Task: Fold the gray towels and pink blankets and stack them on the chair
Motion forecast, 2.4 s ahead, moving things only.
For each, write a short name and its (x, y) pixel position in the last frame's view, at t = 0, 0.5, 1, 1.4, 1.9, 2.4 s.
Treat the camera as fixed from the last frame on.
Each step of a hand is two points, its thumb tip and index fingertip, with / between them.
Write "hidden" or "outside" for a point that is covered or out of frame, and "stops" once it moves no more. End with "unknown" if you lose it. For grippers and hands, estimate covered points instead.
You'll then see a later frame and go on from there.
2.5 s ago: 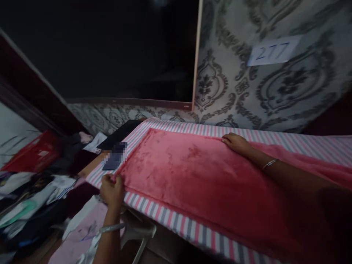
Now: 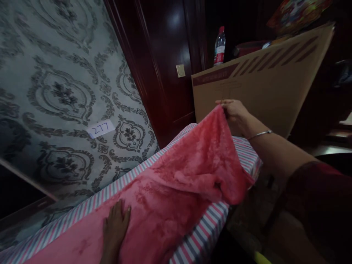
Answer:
pink fleece blanket: (157, 205) (151, 217) (121, 250) (122, 250) (133, 230) (137, 229)
left hand: (125, 208)/(120, 202) (124, 204)/(116, 199) (163, 242)/(165, 230) (198, 212)/(205, 195) (199, 179)/(203, 181) (205, 181)/(204, 182)
right hand: (218, 108)/(213, 103) (198, 113)/(188, 111) outside (226, 190)/(221, 180) (225, 187)/(221, 182) (214, 181)/(212, 178)

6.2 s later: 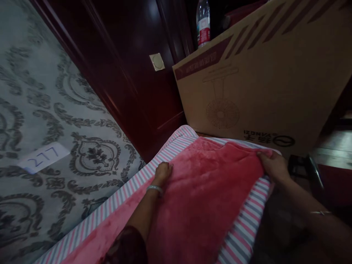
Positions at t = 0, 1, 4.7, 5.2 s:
pink fleece blanket: (184, 213) (206, 194) outside outside
left hand: (171, 165)/(170, 169) (183, 132)/(184, 134) unknown

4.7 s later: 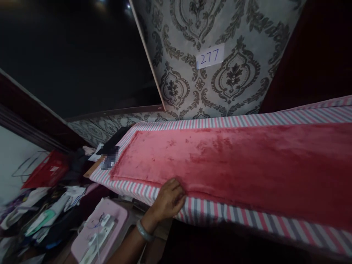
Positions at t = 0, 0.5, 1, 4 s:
pink fleece blanket: (247, 165) (231, 163) (231, 163) (277, 161)
left hand: (183, 194)/(185, 194) (173, 170)/(169, 157) (150, 165)/(145, 155) unknown

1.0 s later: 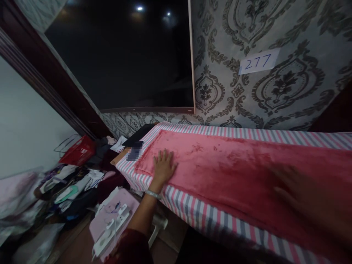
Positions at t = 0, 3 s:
pink fleece blanket: (253, 180) (339, 193)

